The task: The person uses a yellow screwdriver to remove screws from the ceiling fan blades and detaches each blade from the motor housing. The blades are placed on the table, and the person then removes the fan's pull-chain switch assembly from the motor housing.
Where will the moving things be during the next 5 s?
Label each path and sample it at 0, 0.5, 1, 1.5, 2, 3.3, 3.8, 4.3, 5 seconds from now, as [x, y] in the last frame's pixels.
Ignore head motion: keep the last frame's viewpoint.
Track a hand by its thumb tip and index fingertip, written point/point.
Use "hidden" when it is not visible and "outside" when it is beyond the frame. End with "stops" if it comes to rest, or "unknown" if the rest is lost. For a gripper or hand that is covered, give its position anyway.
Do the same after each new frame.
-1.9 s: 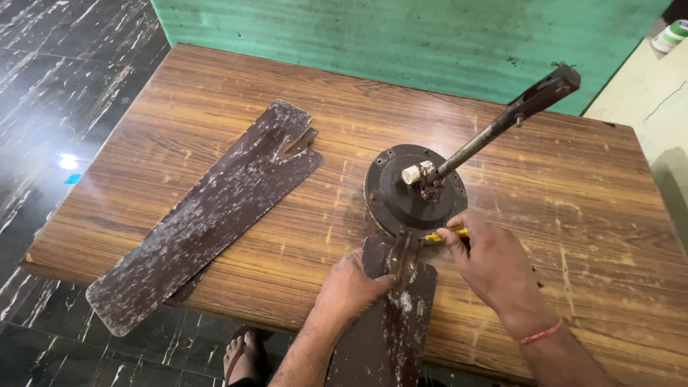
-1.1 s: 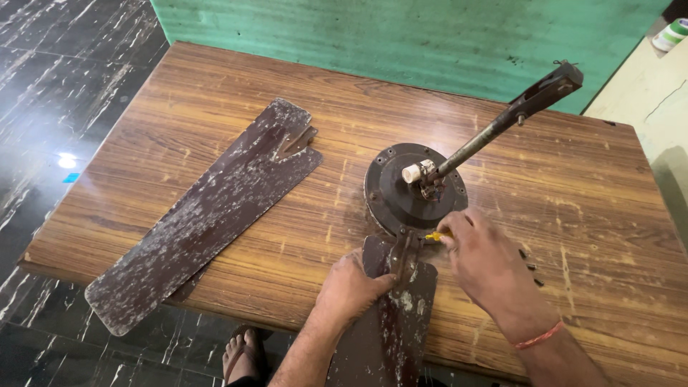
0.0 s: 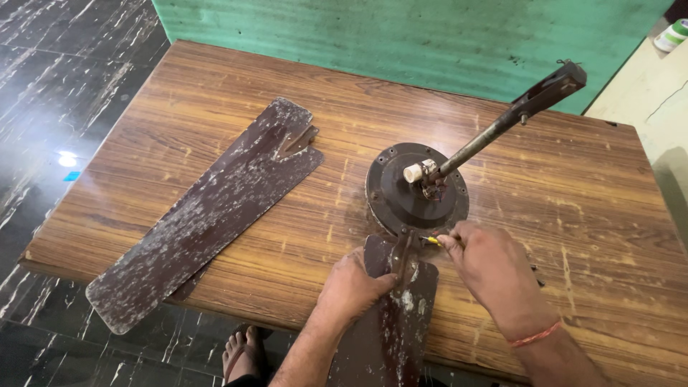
yellow screwdriver: [435, 241] [445, 240] [446, 235] [446, 235] [437, 231] [435, 235] [492, 248] [481, 256] [489, 266]
right hand: [442, 239]/[455, 243] [450, 241]/[457, 233] [446, 240]/[456, 234] [437, 232]/[453, 224] [442, 235]/[446, 229] [445, 235]/[443, 231] [488, 258]/[503, 260] [474, 261]/[494, 260] [412, 233]/[423, 233]

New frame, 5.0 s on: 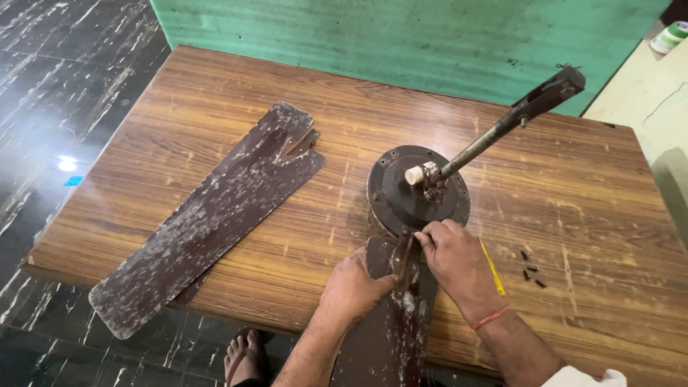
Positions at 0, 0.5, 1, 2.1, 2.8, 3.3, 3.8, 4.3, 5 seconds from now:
yellow screwdriver: [492, 269] [492, 269] [492, 269] [492, 269] [492, 269] [487, 212] [434, 229] [432, 227] [425, 232]
small dark screw: [417, 234] [419, 234] [421, 234] hidden hidden hidden [544, 257] stops
right hand: [416, 235]/[427, 235] [423, 241]/[419, 230] [420, 238]/[424, 226] [548, 260]/[552, 240] [497, 265]/[508, 259] [488, 225]/[492, 218] [429, 224]/[440, 227] [422, 220]/[439, 222] [424, 240]/[434, 228]

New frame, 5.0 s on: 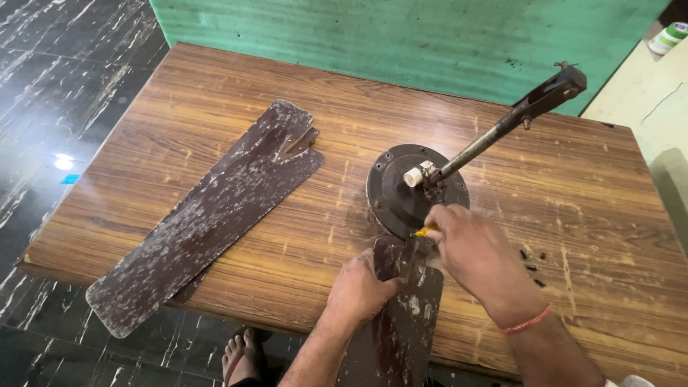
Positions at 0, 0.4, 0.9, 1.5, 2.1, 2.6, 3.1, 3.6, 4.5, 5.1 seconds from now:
yellow screwdriver: [425, 231] [429, 233] [436, 228] [437, 227] [434, 236] [439, 228] [432, 231] [429, 233] stops
right hand: [424, 239]/[434, 227] [430, 219]/[454, 233] [434, 226]/[445, 220] [428, 224]/[445, 223] [439, 223]/[456, 237] [438, 227]/[450, 224] [434, 231]/[442, 224] [433, 236]/[432, 228] [432, 224]/[449, 232] [430, 226]/[446, 237]

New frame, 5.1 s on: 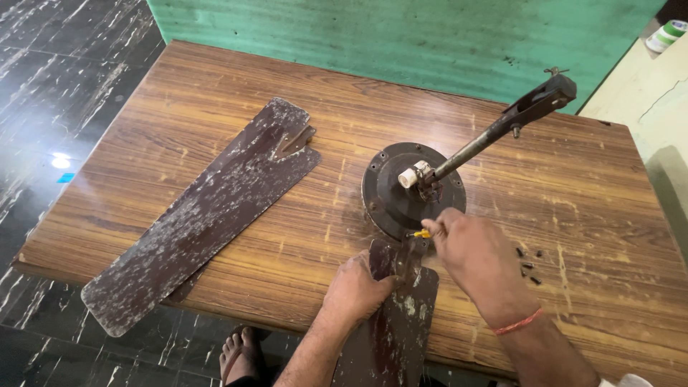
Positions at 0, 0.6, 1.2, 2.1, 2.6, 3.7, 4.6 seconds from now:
yellow screwdriver: [424, 233] [429, 236] [472, 242] [489, 289] stops
right hand: [427, 225]/[443, 236] [437, 231]/[438, 232] [477, 243]/[485, 238] [458, 245]/[472, 245] [405, 235]/[421, 237] [409, 240]/[412, 237] [408, 237]/[419, 234]

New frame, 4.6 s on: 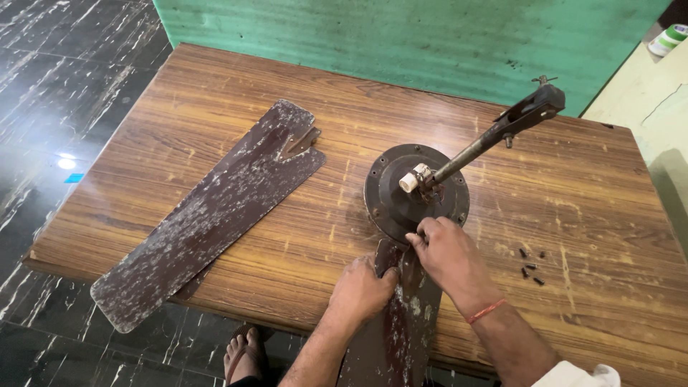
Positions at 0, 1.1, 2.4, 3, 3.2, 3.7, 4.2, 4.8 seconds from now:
speckled brown fan blade: [396, 330] [386, 331] [469, 318] [464, 318] [465, 318] [479, 306] [457, 275] [287, 229]
left hand: [393, 270]/[379, 267] [372, 250]/[383, 248] [429, 262]/[436, 254] [425, 268]/[430, 267] [428, 268]/[433, 266] [435, 294]/[435, 289] [387, 277]/[396, 271] [251, 182]/[231, 170]
right hand: [411, 235]/[422, 233] [470, 222]/[469, 227] [469, 289]/[470, 298] [465, 286]/[464, 302] [466, 286]/[464, 303] [484, 267]/[469, 279] [520, 243]/[503, 254] [556, 261]/[562, 259]

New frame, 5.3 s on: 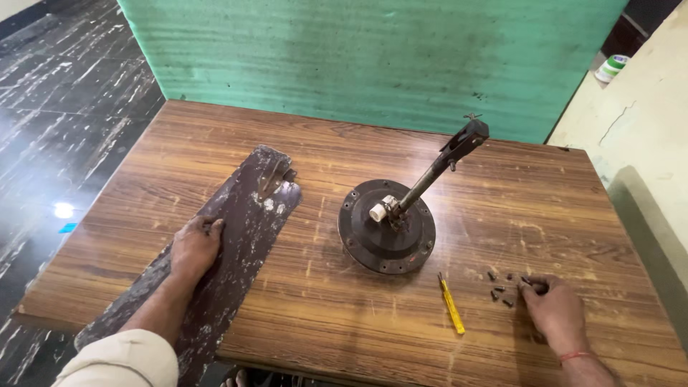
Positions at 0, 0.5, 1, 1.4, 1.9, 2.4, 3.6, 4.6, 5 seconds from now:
speckled brown fan blade: [231, 269] [218, 293] stops
fan motor housing with downrod: [387, 227] [387, 227] [397, 233] [394, 256] [387, 305] [392, 315] [381, 290] [370, 275] [370, 278]
left hand: [220, 220]/[211, 219] [299, 218]/[291, 219] [348, 223]/[343, 230] [361, 274]/[361, 281] [383, 328]/[383, 334] [386, 320]/[367, 330] [413, 252]/[399, 222] [418, 253]/[408, 221] [422, 252]/[413, 222]
right hand: [524, 286]/[534, 284] [502, 269]/[512, 253] [406, 291]/[424, 260] [416, 279]/[428, 259] [429, 287]/[439, 280] [433, 291]/[442, 281] [428, 236]/[426, 250] [436, 242]/[441, 234] [441, 240]/[439, 237]

